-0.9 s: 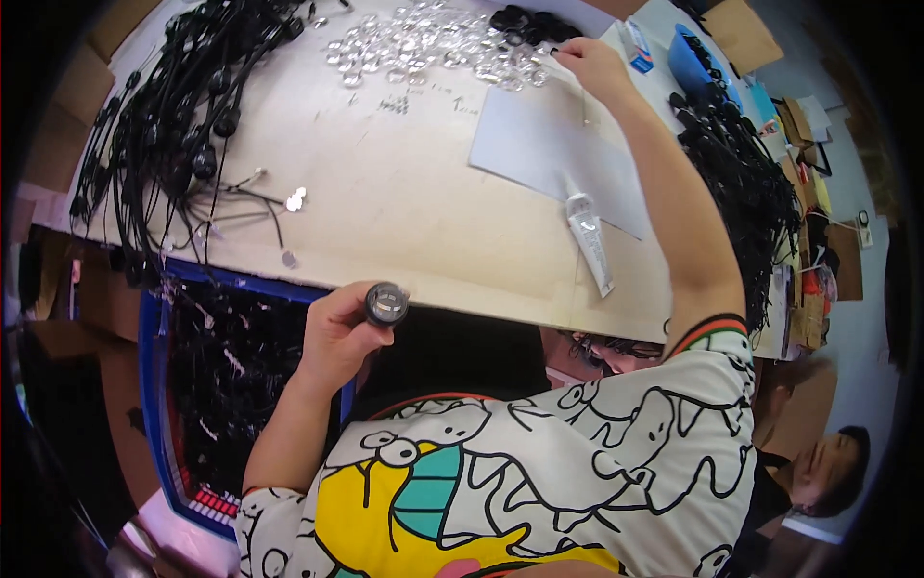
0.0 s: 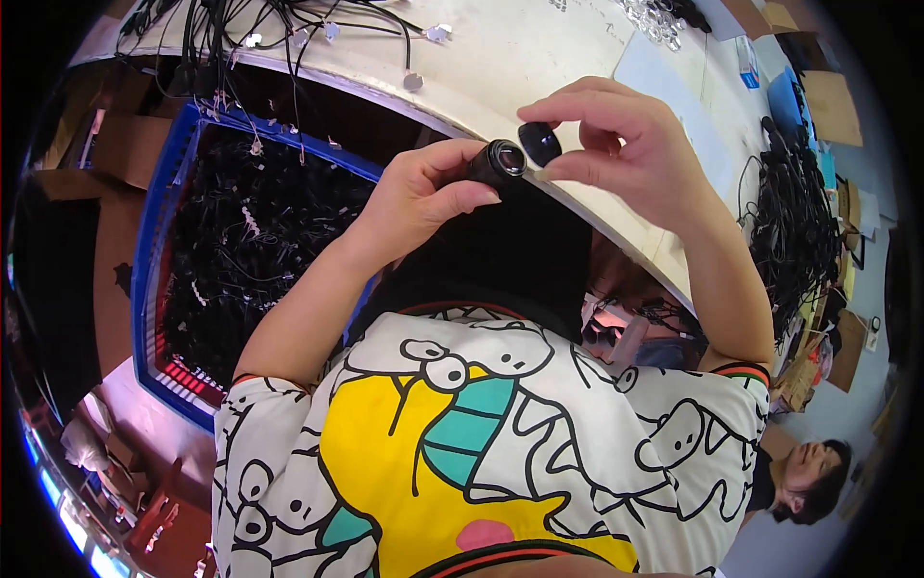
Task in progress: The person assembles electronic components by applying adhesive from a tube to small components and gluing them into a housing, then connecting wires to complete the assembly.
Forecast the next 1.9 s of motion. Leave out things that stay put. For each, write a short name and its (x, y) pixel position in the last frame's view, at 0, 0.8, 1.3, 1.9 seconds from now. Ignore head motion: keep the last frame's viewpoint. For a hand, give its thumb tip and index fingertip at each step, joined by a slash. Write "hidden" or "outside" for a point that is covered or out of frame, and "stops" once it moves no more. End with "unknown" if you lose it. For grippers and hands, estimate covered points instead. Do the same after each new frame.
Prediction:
black cylindrical lamp housing with lens: (497, 162) (512, 182) (514, 190) (517, 175)
black ring cap: (539, 143) (545, 183) (553, 185) (556, 170)
left hand: (493, 197)/(502, 167) (520, 205)/(524, 178) (530, 219)/(537, 193) (543, 210)/(534, 178)
right hand: (555, 169)/(536, 123) (554, 201)/(544, 150) (554, 217)/(577, 176) (576, 185)/(573, 159)

